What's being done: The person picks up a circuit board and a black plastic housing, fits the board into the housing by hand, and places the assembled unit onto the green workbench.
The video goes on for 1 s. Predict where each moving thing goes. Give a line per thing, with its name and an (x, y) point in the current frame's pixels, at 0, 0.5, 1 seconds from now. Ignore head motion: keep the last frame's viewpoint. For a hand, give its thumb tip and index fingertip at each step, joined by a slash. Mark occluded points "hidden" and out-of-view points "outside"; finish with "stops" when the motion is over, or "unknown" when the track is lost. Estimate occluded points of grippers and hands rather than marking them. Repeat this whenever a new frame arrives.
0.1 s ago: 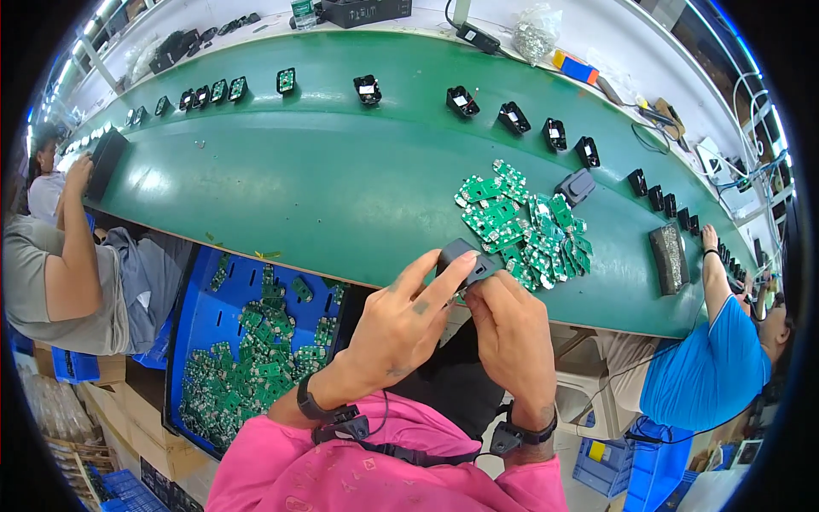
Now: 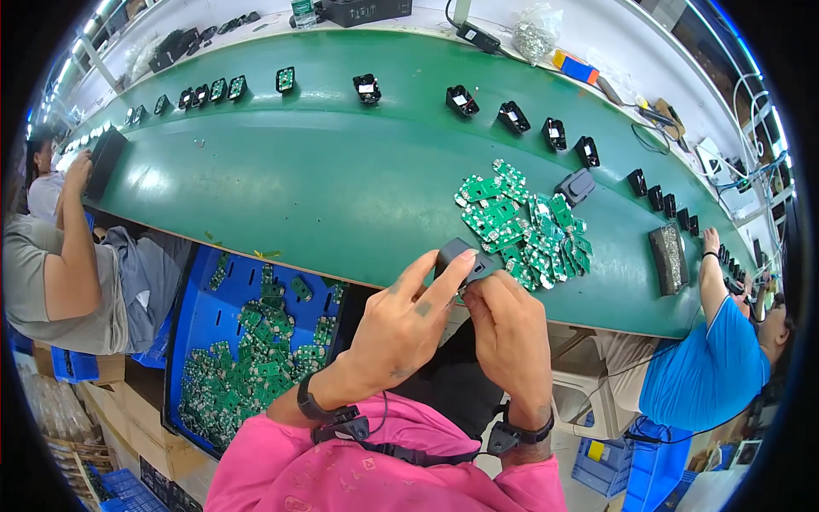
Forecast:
black plastic housing: (465, 262) (446, 259) (459, 269)
green circuit board: hidden (444, 268) (469, 289)
left hand: (444, 301)/(466, 257) (442, 279)/(440, 234) (446, 275)/(451, 244)
right hand: (471, 297)/(474, 294) (484, 280)/(486, 283) (487, 296)/(487, 296)

